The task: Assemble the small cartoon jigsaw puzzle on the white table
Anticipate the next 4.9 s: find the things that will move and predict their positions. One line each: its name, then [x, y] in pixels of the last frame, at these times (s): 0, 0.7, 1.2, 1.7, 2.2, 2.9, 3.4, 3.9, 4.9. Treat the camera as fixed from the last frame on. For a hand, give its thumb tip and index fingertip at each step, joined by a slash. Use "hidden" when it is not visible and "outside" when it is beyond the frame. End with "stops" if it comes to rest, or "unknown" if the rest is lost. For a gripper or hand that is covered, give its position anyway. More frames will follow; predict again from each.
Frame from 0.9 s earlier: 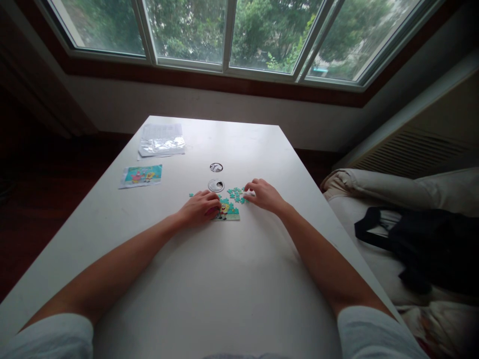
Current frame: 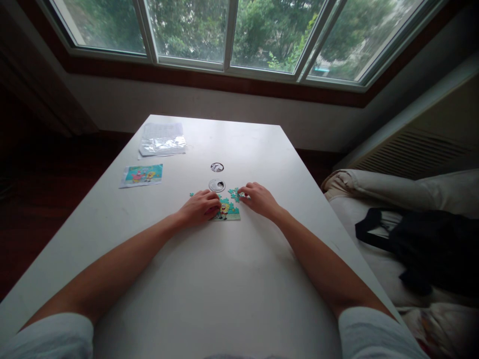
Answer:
small teal jigsaw piece: hidden hidden [239, 195] [239, 195] [242, 196] [236, 188] [233, 192] [233, 204] [234, 205]
left hand: [218, 209]/[220, 210] [220, 214]/[225, 213] [220, 216]/[226, 214] [221, 216]/[226, 214] [222, 217]/[228, 213] stops
right hand: [242, 198]/[238, 195] [241, 195]/[240, 193] [238, 196]/[233, 195] [236, 197]/[234, 194] [239, 197]/[237, 197] [237, 190]/[240, 188] [234, 195]/[237, 192] [236, 203]/[237, 203] [236, 205]/[237, 205]

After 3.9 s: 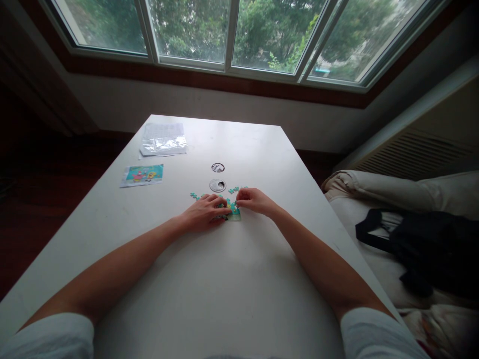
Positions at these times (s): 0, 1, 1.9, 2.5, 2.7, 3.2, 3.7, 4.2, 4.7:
left hand: [224, 220]/[232, 214] [222, 220]/[232, 214] [229, 232]/[239, 219] [229, 231]/[238, 219] [227, 228]/[237, 218] [199, 202]/[202, 199] [201, 196]/[204, 199] [199, 199]/[201, 196] [199, 200]/[201, 197]

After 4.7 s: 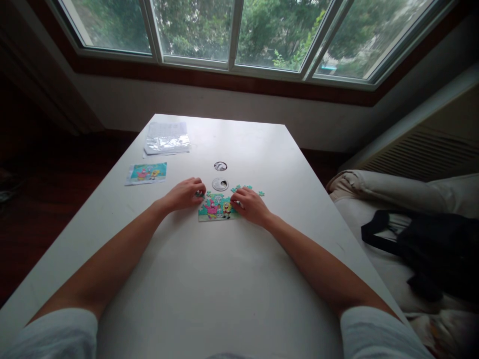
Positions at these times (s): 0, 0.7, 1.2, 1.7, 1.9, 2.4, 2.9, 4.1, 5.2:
small teal jigsaw piece: [199, 193] [202, 197] [203, 203] [203, 202] [203, 202] [204, 205] stops
left hand: [202, 198]/[204, 195] [203, 200]/[204, 198] [203, 205]/[202, 203] [203, 204]/[203, 204] [203, 204]/[203, 203] [204, 207]/[203, 205] [202, 207]/[203, 206] [199, 195]/[200, 196] [202, 190]/[208, 188]
right hand: [232, 202]/[232, 204] [227, 210]/[224, 205] [228, 209]/[224, 204] [227, 209]/[225, 204] [227, 209]/[225, 204] [228, 210]/[225, 205] [226, 212]/[225, 207] [255, 190]/[252, 191] [251, 189]/[248, 189]

